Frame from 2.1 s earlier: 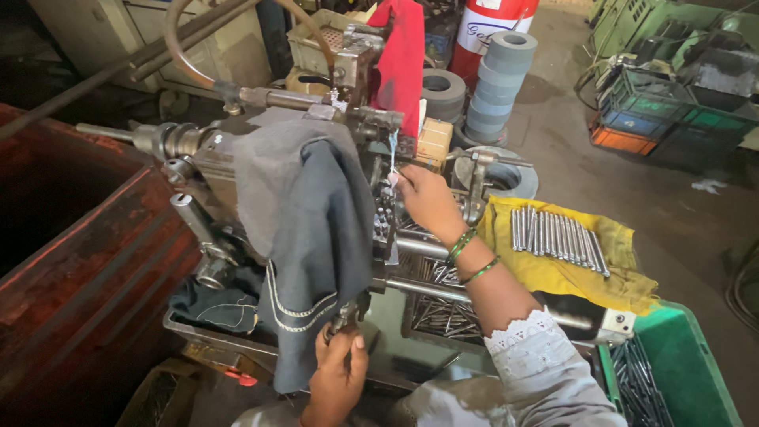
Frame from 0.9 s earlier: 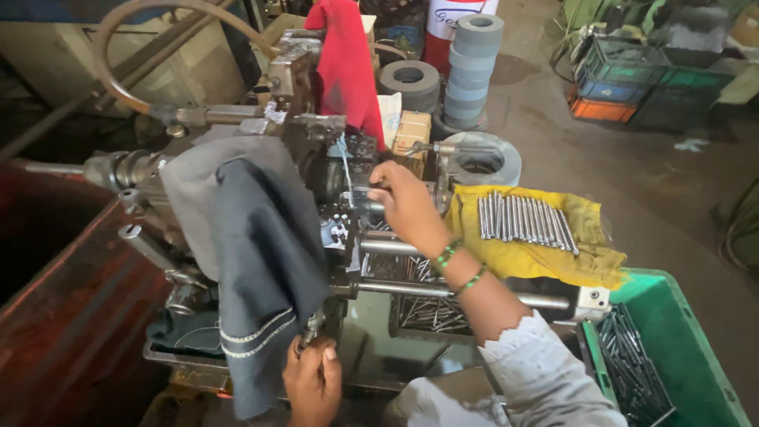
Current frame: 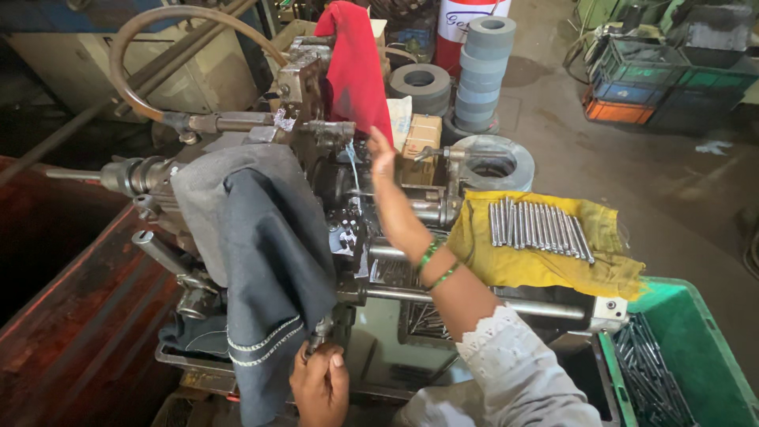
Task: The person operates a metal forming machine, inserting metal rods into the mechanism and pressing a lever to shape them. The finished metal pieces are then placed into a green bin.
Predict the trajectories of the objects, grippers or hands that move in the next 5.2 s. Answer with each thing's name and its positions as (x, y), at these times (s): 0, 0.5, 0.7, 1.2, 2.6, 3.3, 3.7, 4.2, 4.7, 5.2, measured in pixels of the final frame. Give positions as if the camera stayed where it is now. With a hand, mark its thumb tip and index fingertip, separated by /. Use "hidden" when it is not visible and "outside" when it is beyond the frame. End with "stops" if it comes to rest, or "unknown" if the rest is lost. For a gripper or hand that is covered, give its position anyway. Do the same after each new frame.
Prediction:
machine lever handle: (321, 332) (322, 333) (322, 333) (321, 332) (325, 328) (319, 328) (310, 326) (297, 329) (304, 320) (318, 321)
left hand: (337, 353)/(338, 348) (340, 354)/(342, 349) (338, 354)/(340, 348) (337, 351)/(337, 346) (336, 345)/(340, 346) (332, 345)/(333, 349) (320, 355)/(324, 358) (307, 370)/(312, 368) (318, 353)/(316, 358) (332, 345)/(333, 351)
right hand: (387, 153)/(372, 127) (407, 204)/(396, 167) (394, 217)/(382, 179) (402, 212)/(382, 182) (401, 220)/(386, 182) (398, 221)/(388, 184) (587, 283)/(576, 264) (643, 377)/(640, 360) (654, 378)/(655, 372) (686, 216)/(692, 206)

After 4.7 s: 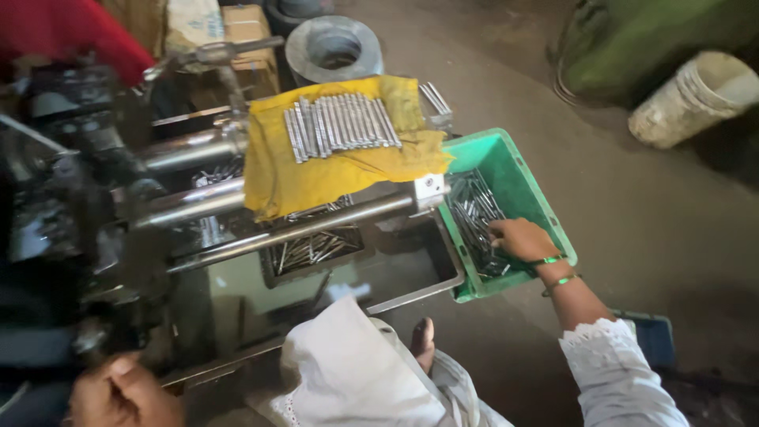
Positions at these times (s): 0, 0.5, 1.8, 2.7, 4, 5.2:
machine lever handle: (93, 339) (93, 342) (80, 347) (89, 345) (103, 341) (118, 336)
steel rod: hidden hidden hidden hidden (339, 121) (147, 139)
left hand: (125, 368)/(135, 371) (123, 362)/(134, 364) (111, 384)/(126, 378) (112, 377)/(130, 374) (130, 354)/(131, 352) (139, 350)/(133, 340)
right hand: (493, 244)/(494, 239) (466, 91)/(469, 78) (471, 231)/(471, 225) (466, 207)/(466, 202) (329, 90)/(339, 86) (168, 141)/(168, 139)

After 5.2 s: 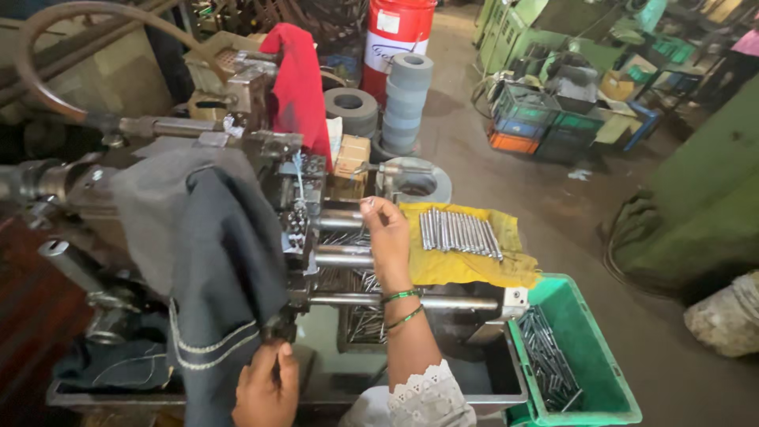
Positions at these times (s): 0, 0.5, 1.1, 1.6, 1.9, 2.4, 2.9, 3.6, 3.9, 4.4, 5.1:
steel rod: (351, 202) (346, 202) (345, 205) (343, 205) (342, 205) (345, 210) (356, 224) (338, 215) (328, 210) (314, 203) (331, 201)
left hand: (286, 348)/(281, 339) (286, 349)/(281, 342) (287, 347)/(285, 343) (289, 352)/(287, 347) (292, 357)/(286, 350) (294, 370)/(287, 349) (244, 341)/(267, 353) (255, 348)/(273, 349) (265, 362)/(289, 360) (258, 363)/(282, 359) (256, 361)/(278, 358)
right hand: (364, 206)/(361, 205) (354, 211)/(355, 207) (348, 214)/(350, 207) (348, 215)/(348, 208) (348, 214)/(348, 207) (353, 214)/(354, 213) (352, 209)/(359, 213) (353, 203)/(359, 213) (323, 198)/(329, 207) (313, 196)/(319, 204) (356, 198)/(349, 193)

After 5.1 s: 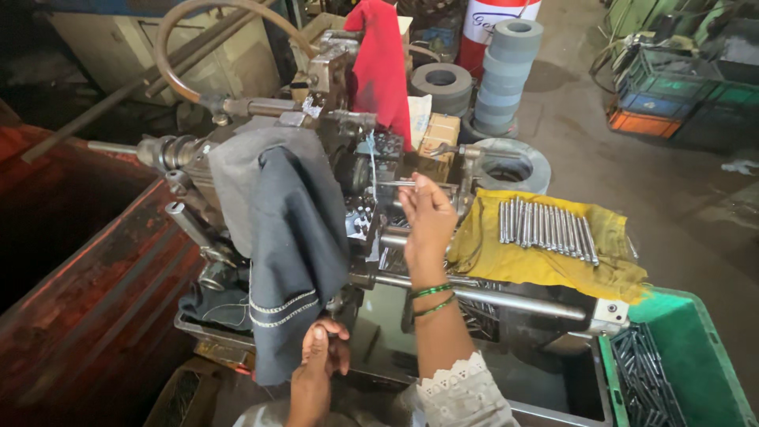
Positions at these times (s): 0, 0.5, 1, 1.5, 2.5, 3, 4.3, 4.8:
steel rod: (397, 184) (388, 184) (380, 185) (376, 183) hidden hidden hidden hidden
left hand: (316, 330)/(337, 330) (314, 330)/(334, 329) (316, 329)/(334, 326) (322, 341)/(329, 324) (335, 373)/(342, 370) (348, 379)/(360, 383) (483, 375)/(478, 385) (507, 385)/(501, 393)
right hand: (423, 182)/(417, 177) (411, 183)/(405, 178) (396, 183)/(385, 197) (389, 186)/(379, 176) (403, 191)/(388, 193) (404, 193)/(388, 191) unknown

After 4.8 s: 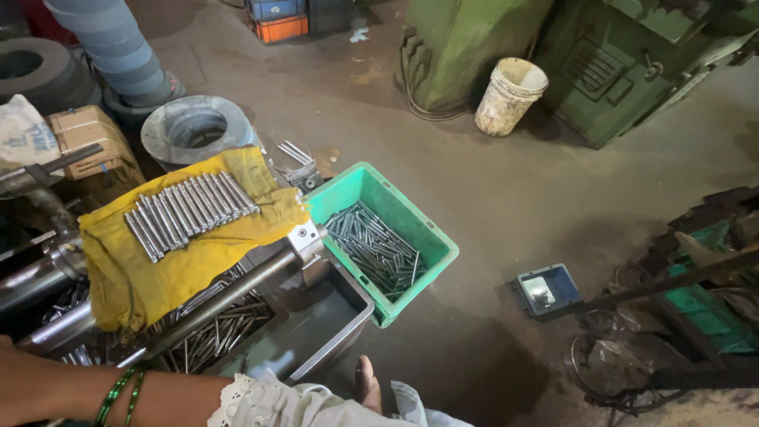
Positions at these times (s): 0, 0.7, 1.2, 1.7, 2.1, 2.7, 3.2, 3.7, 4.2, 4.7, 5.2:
left hand: (308, 332)/(309, 341) (272, 381)/(277, 382) outside outside outside outside outside outside outside outside outside

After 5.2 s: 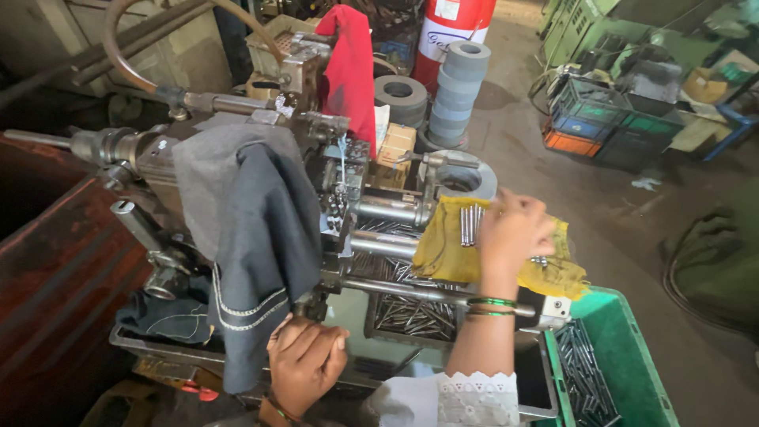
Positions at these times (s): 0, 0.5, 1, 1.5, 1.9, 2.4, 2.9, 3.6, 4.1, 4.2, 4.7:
steel rod: hidden hidden hidden hidden (410, 197) (400, 193) (348, 181) (346, 179) (370, 186) (364, 183) (377, 187)
right hand: (493, 205)/(500, 193) (531, 233)/(533, 211) (529, 227)/(529, 205) (473, 202)/(468, 178) (417, 203)/(412, 178) (395, 199)/(402, 189) (354, 181)/(360, 180) (348, 179)/(355, 186) (393, 186)/(392, 194) (387, 184)/(387, 192) (397, 180)/(393, 193)

